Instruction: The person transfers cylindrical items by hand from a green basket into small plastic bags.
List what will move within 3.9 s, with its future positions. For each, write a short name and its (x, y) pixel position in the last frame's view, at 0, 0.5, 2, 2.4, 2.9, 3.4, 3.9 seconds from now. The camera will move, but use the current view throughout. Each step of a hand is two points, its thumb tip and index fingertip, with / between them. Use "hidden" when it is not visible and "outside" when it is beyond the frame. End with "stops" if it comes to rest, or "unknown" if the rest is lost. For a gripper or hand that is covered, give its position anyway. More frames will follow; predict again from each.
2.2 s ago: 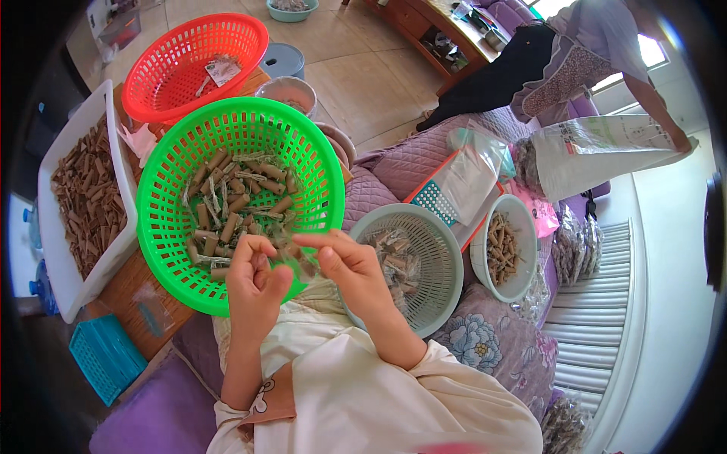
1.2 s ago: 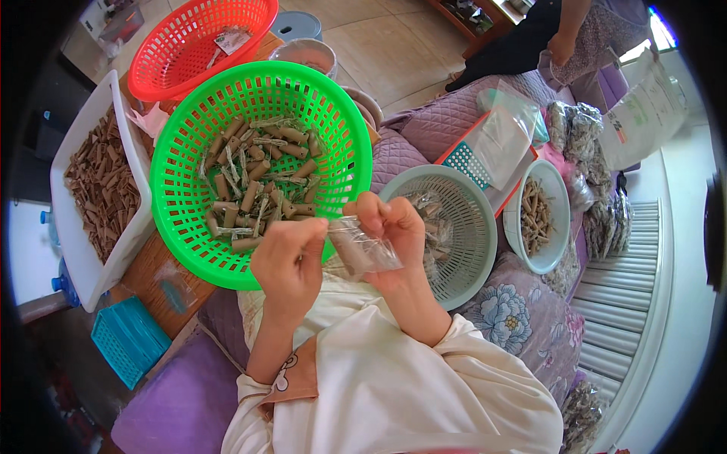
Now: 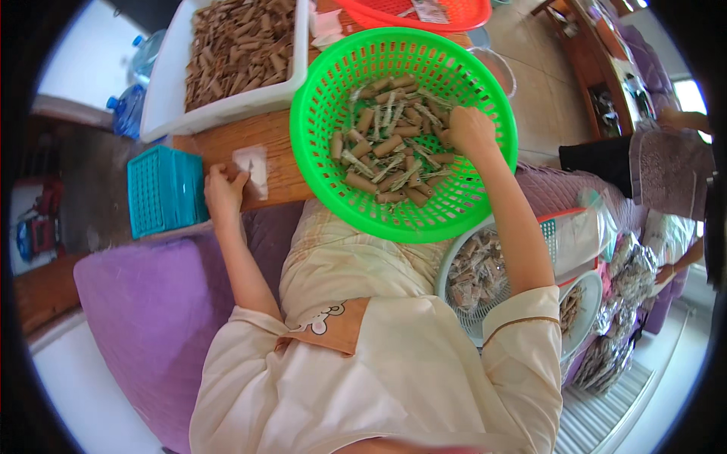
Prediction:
brown cylinder with string: (446, 137) (467, 100) (416, 152) (508, 160) (470, 167) (465, 165) (460, 168)
small clear plastic bag: (250, 171) (249, 172) (427, 185) (418, 182) (415, 188) (418, 183) (421, 188)
left hand: (240, 173)/(223, 169) (240, 171)/(232, 172) (406, 175)/(400, 157) (411, 182)/(402, 165) (413, 175)/(416, 164) (424, 199)/(418, 166) (433, 200)/(427, 167)
right hand: (448, 130)/(460, 128) (477, 116)/(466, 82) (422, 172)/(421, 141) (503, 175)/(511, 154) (468, 179)/(479, 157) stops

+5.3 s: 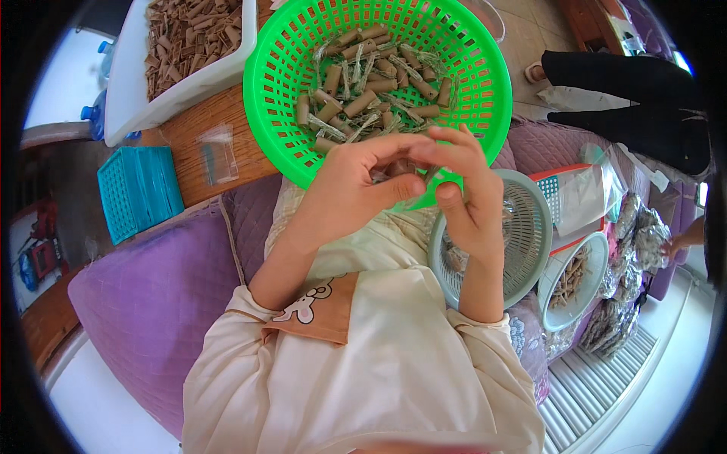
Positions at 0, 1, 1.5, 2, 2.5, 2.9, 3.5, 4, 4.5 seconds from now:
brown cylinder with string: (400, 170) (409, 171) (412, 161) (409, 153) (410, 155) (404, 177) (425, 156) (422, 186) (439, 183)
small clear plastic bag: (407, 170) (419, 170) (425, 167) (419, 161) (415, 162) (412, 170) (428, 154) (426, 181) (441, 180)
left hand: (429, 189)/(429, 148) (427, 196)/(433, 142) (426, 188)/(423, 148) (420, 174)/(419, 136) (426, 153)/(427, 127) (423, 159)/(424, 131) (425, 174)/(402, 103) (432, 143)/(447, 126) (299, 23)/(305, 17)
right hand: (429, 178)/(428, 158) (452, 150)/(462, 138) (463, 125)/(472, 121) (451, 124)/(465, 125) (433, 141)/(431, 118) (421, 163)/(430, 128) (453, 150)/(443, 117) (433, 160)/(431, 146) (456, 176)/(454, 140)

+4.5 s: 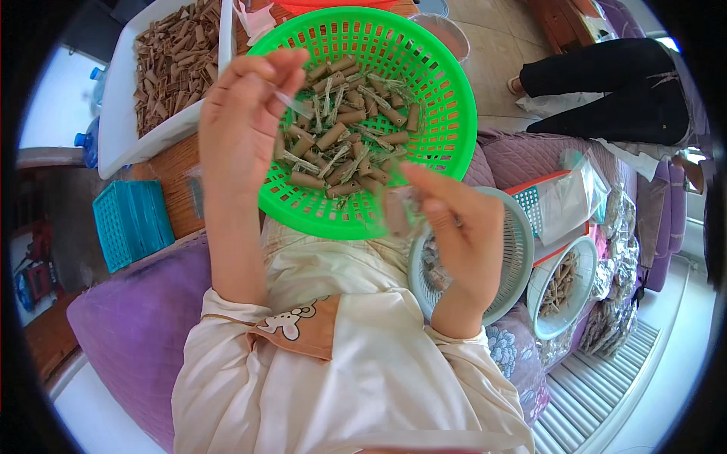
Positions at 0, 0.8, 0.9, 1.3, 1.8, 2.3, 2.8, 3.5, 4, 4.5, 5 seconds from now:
brown cylinder with string: (395, 212) (424, 206) (423, 205) (422, 201) (463, 257) hidden hidden hidden hidden hidden hidden
small clear plastic bag: (398, 209) (439, 208) (439, 208) (437, 204) (468, 250) hidden hidden hidden hidden hidden hidden
brown cylinder with string: hidden hidden hidden hidden hidden hidden (362, 108) (393, 66) (359, 128) (385, 118) (375, 137)
small clear plastic bag: hidden hidden hidden hidden hidden (203, 189) (208, 187) (166, 179) (322, 140) (332, 163) (347, 170)
left hand: (258, 75)/(262, 70) (427, 158)/(399, 162) (426, 156)/(408, 159) (407, 154)/(399, 152) (343, 172)/(338, 159) (186, 180)/(191, 179) (202, 194)/(185, 188) (191, 203)/(184, 178) (347, 159)/(339, 141) (314, 143)/(319, 142) (343, 187)/(335, 157)
right hand: (412, 204)/(408, 170) (484, 177)/(442, 146) (482, 176)/(439, 148) (483, 180)/(455, 150) (510, 253)/(491, 253) (433, 169)/(433, 158) (356, 104)/(368, 85) (396, 82)/(394, 63) (356, 139)/(363, 117) (390, 138)/(400, 107) (387, 145)/(397, 127)

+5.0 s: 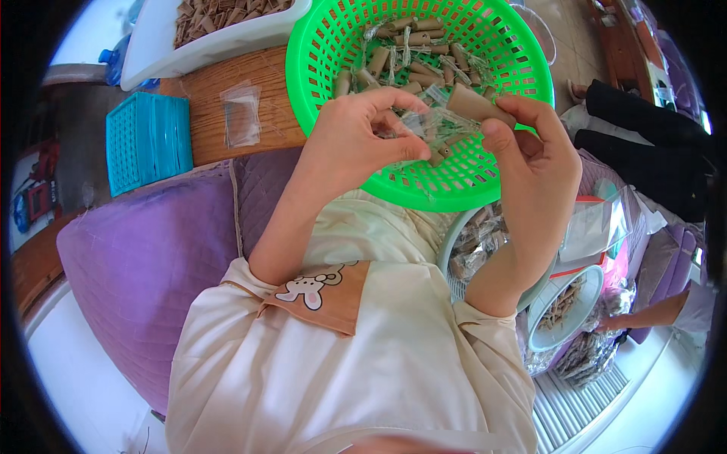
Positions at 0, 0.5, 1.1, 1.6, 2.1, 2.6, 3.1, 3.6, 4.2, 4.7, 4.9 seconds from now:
brown cylinder with string: (478, 109) (453, 128) (450, 134) (441, 150) (444, 140) (434, 142) (428, 151) (455, 160) (462, 173) (512, 188) (532, 202)
small clear plastic bag: (426, 132) (423, 141) (443, 149) (449, 137) (454, 131) (439, 138) (425, 145) (465, 152) (475, 176) (512, 188) (533, 203)
left hand: (417, 149)/(416, 114) (439, 161)/(432, 120) (450, 161)/(450, 125) (452, 147)/(455, 111) (439, 133)/(437, 85) (452, 127)/(447, 108) (414, 74)/(416, 70) (430, 98)/(442, 91) (472, 126)/(457, 123) (444, 113)/(439, 106) (331, 17)/(341, 32)
right hand: (490, 122)/(502, 107) (479, 125)/(482, 126) (466, 132)/(469, 108) (470, 152)/(476, 103) (478, 119)/(464, 96) (454, 123)/(447, 98) (441, 157)/(438, 127) (516, 156)/(494, 118) (530, 163)/(510, 126) (544, 156)/(527, 169) (559, 186)/(547, 194)

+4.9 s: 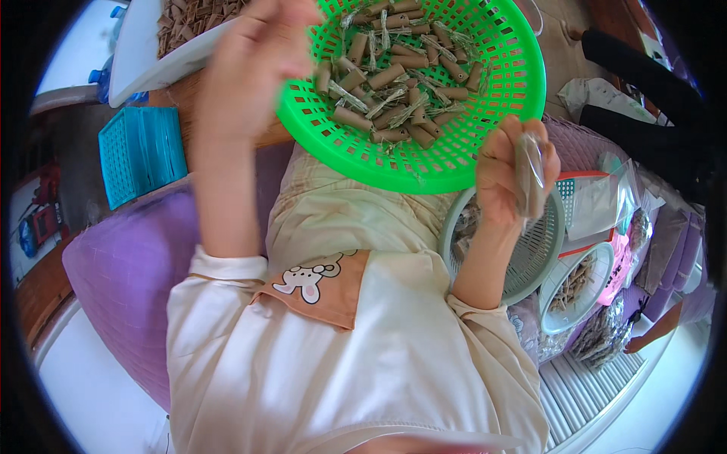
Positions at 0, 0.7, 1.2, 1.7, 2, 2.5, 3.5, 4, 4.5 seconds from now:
brown cylinder with string: hidden hidden (426, 50) (465, 8) (418, 44) (378, 86) (407, 84) (445, 66) (421, 109)
small clear plastic bag: hidden (220, 119) (220, 119) (220, 119) (220, 119) (220, 119) (217, 109) (235, 93) (363, 136)
left hand: (287, 8)/(302, 21) (140, 26)/(157, 16) unknown
right hand: (556, 156)/(544, 165) (511, 140)/(507, 114) (420, 72)/(420, 55) (485, 18)/(447, 2) (452, 50)/(414, 28) (398, 97)/(386, 69) (426, 96)/(414, 69) (447, 87)/(456, 57) (431, 129)/(451, 103)

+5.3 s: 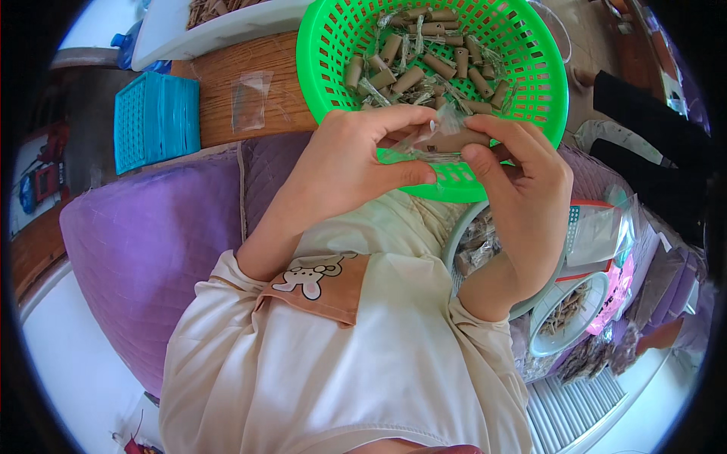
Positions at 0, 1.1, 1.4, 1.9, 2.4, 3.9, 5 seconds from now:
brown cylinder with string: (452, 138) (445, 135) (438, 158) (421, 177) (444, 140) hidden hidden
small clear plastic bag: (432, 134) (455, 130) (442, 124) (428, 172) (455, 130) hidden hidden
left hand: (419, 172)/(426, 115) (457, 151)/(455, 102) (438, 129)/(444, 95) (420, 124)/(437, 115) (322, 57)/(347, 55) unknown
right hand: (470, 150)/(480, 123) (464, 127)/(462, 89) (454, 136)/(439, 105) (436, 156)/(434, 130) (479, 139)/(468, 115) (544, 207)/(550, 179) (546, 74)/(540, 49)

